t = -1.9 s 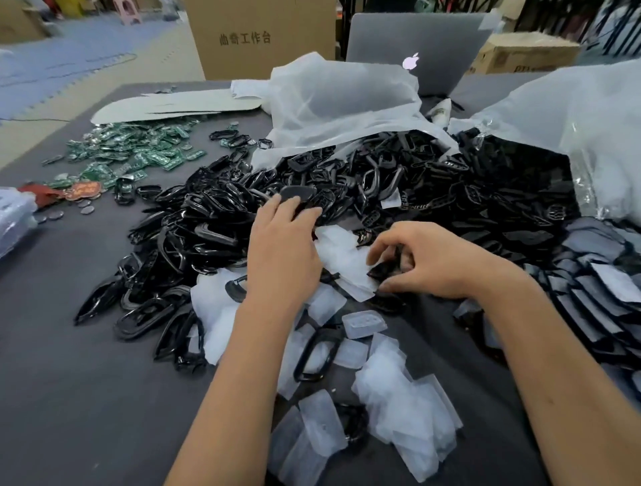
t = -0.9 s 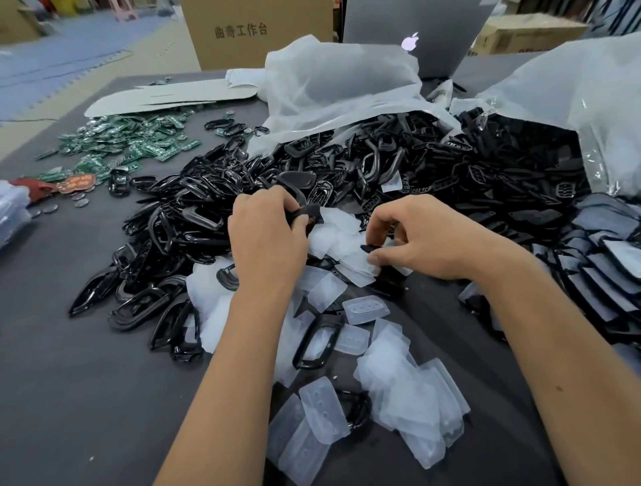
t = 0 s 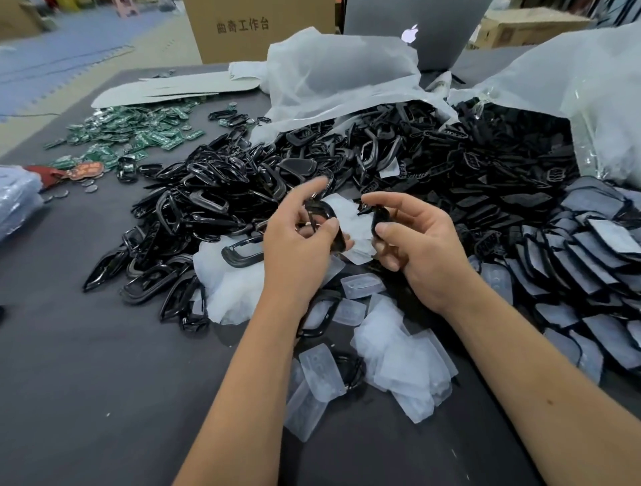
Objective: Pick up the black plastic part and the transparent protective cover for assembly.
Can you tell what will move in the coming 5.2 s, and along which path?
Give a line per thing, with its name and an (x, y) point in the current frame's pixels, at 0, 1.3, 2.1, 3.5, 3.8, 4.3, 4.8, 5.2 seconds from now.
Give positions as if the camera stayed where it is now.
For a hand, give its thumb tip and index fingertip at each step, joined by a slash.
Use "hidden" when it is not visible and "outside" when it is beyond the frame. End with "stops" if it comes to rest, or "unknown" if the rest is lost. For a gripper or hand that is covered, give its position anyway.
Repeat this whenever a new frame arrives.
black plastic key fob frame: (324, 222) (358, 219) (314, 207) (330, 213) (338, 211) (344, 223) stops
black button insert: (380, 220) (363, 220) (323, 208) hidden hidden hidden hidden hidden
translucent protective cover: (349, 313) (349, 313) hidden (359, 205) (356, 208) (349, 223) stops
left hand: (331, 223)/(331, 183) (351, 224)/(346, 218) (310, 209)/(303, 204) (327, 217)/(333, 202) (325, 217)/(336, 200) (323, 222)/(347, 211) (342, 231)/(350, 217) (344, 233)/(348, 213)
right hand: (377, 231)/(365, 202) (364, 220)/(372, 220) (333, 318)/(337, 301) (362, 209)/(364, 214) (368, 206)/(369, 207) (361, 212)/(370, 222) (365, 214)/(373, 225) (361, 213)/(369, 219)

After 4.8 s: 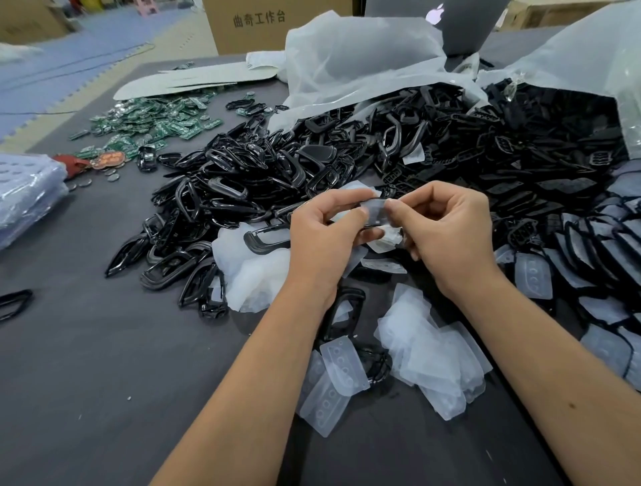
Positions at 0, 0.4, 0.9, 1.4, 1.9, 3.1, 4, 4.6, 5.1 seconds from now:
black plastic key fob frame: (371, 211) (372, 210) (371, 211) (370, 213) (371, 212) (374, 211) (376, 216) (363, 193) (368, 197)
left hand: (365, 217)/(373, 202) (366, 219)/(371, 198) (366, 214)/(372, 200) (365, 213)/(371, 202) (365, 209)/(371, 200) (373, 213)/(372, 201) (368, 213)/(365, 208) (337, 175)/(362, 196) (350, 187)/(366, 199)
right hand: (389, 199)/(398, 211) (385, 199)/(394, 204) (385, 199)/(395, 206) (384, 198)/(396, 208) (384, 197)/(397, 210) (391, 200)/(395, 209) (387, 204)/(388, 214) (377, 205)/(375, 201) (384, 202)/(372, 197)

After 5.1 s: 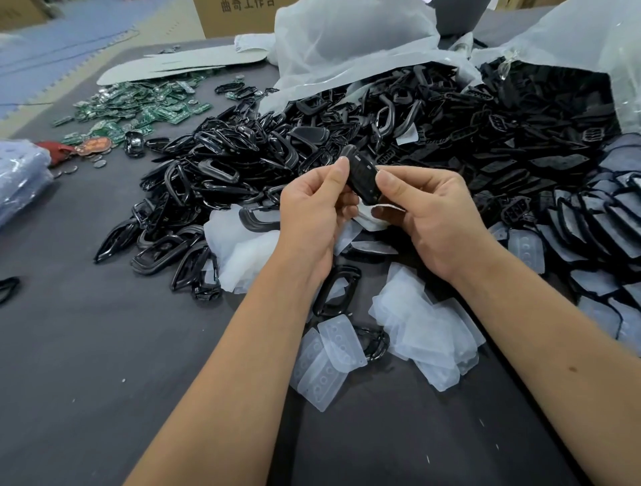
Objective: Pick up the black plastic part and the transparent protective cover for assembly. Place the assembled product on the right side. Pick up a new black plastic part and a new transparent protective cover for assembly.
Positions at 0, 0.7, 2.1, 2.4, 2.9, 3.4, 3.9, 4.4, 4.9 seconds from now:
black plastic key fob frame: hidden hidden hidden hidden hidden (336, 147) (330, 175) (327, 174) hidden
black plastic key fob frame: (338, 291) (338, 291) (338, 291) (338, 291) (338, 291) (338, 291) (338, 291) (331, 303) (371, 204)
translucent protective cover: (342, 344) (342, 344) (342, 344) (342, 344) (342, 344) (342, 344) (342, 344) (341, 350) (346, 211)
left hand: (343, 166)/(359, 178) (348, 169)/(360, 177) (494, 181)/(515, 175) (401, 188)/(409, 175) (351, 173)/(342, 151) (342, 144)/(355, 130) (330, 171)/(339, 154) (305, 165)/(305, 144) (334, 137)/(351, 167)
right hand: (377, 180)/(365, 175) (380, 180)/(389, 163) (602, 135)/(549, 137) (512, 174)/(474, 167) (474, 180)/(478, 173) (409, 145)/(413, 153) (369, 197)/(352, 201) (355, 358)/(320, 266) (349, 228)/(363, 219)

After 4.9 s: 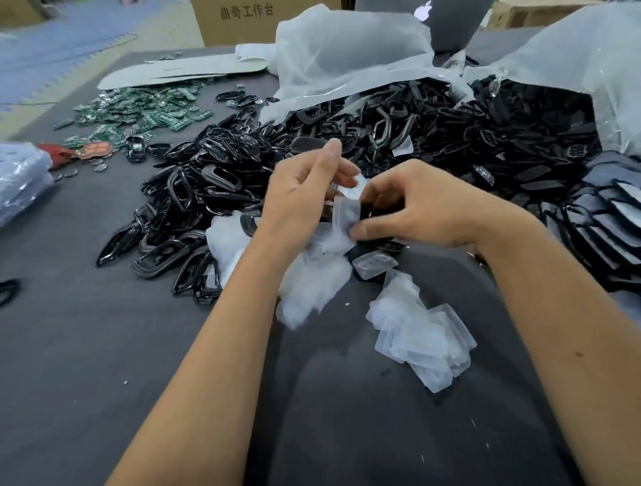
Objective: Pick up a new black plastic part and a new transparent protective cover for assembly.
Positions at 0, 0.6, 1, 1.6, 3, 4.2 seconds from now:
black plastic key fob frame: (369, 212) (379, 183) (369, 190) (322, 181) (346, 180) (352, 184)
black button insert: hidden hidden hidden (436, 161) (369, 175) (358, 185)
translucent protective cover: (345, 218) (353, 328) stops
left hand: (334, 148)/(350, 177) (346, 200)/(339, 197) (349, 173)/(334, 180) (311, 195)/(326, 160) (327, 192)/(332, 177) (347, 188)/(342, 176)
right hand: (348, 235)/(361, 227) (372, 185)/(381, 188) (373, 182)/(378, 175) (436, 157)/(422, 149) (379, 174)/(379, 165) (360, 183)/(381, 179)

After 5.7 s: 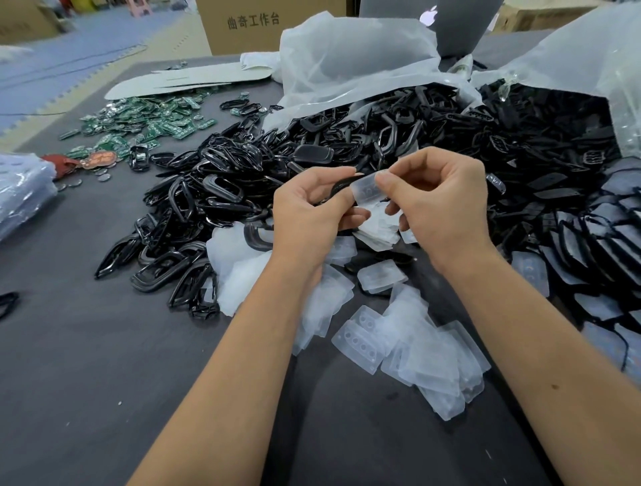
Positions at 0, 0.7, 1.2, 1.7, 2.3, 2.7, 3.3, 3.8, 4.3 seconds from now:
black plastic key fob frame: (353, 188) (351, 193) (356, 192) (360, 193) (363, 193) (363, 194) (364, 197) stops
translucent protective cover: (369, 188) (356, 194) (360, 193) (363, 194) (365, 195) (365, 197) stops
left hand: (352, 194)/(354, 178) (331, 178)/(356, 181) (350, 196)/(358, 181) (352, 196)/(359, 183) (352, 196)/(359, 182) (361, 200)/(362, 187) (359, 205)/(363, 190) (357, 194)/(361, 187) (355, 200)/(359, 189)
right hand: (379, 176)/(389, 181) (368, 177)/(379, 186) (373, 175)/(383, 185) (371, 175)/(384, 190) (368, 195)/(374, 193) (366, 192)/(376, 191) (372, 194)/(376, 195) (377, 192)/(378, 200) (377, 186)/(374, 204)

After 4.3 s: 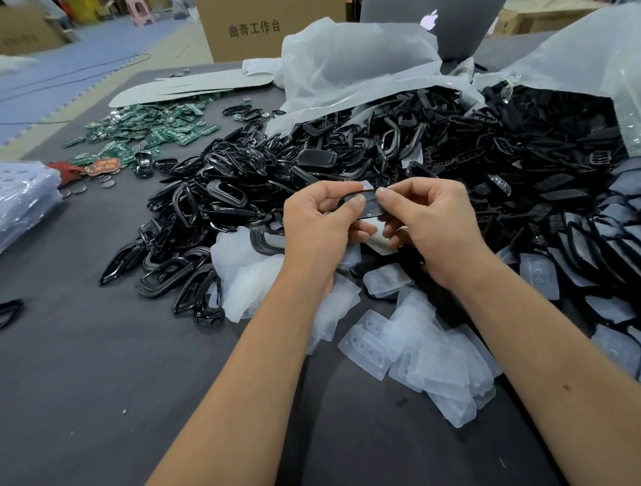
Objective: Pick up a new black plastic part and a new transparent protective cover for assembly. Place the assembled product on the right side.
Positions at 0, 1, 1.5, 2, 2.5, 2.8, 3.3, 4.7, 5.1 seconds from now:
black plastic key fob frame: (367, 203) (361, 178) (360, 181) (375, 197) (381, 199) (380, 196) (617, 185) hidden hidden
black plastic key fob frame: hidden hidden hidden hidden hidden hidden hidden (429, 186) (356, 182)
black button insert: hidden hidden hidden hidden hidden hidden hidden (472, 195) (394, 193)
left hand: (360, 204)/(363, 193) (354, 184)/(359, 184) (349, 182)/(357, 185) (364, 194)/(370, 192) (368, 197)/(372, 190) (369, 199)/(368, 189) (569, 195)/(574, 197) (410, 182)/(429, 170) (353, 191)/(360, 147)
right hand: (382, 189)/(379, 207) (380, 185)/(371, 192) (376, 200)/(380, 180) (396, 195)/(385, 175) (399, 198)/(389, 170) (391, 204)/(389, 162) outside/(613, 172) (473, 197)/(466, 192) (408, 197)/(394, 186)

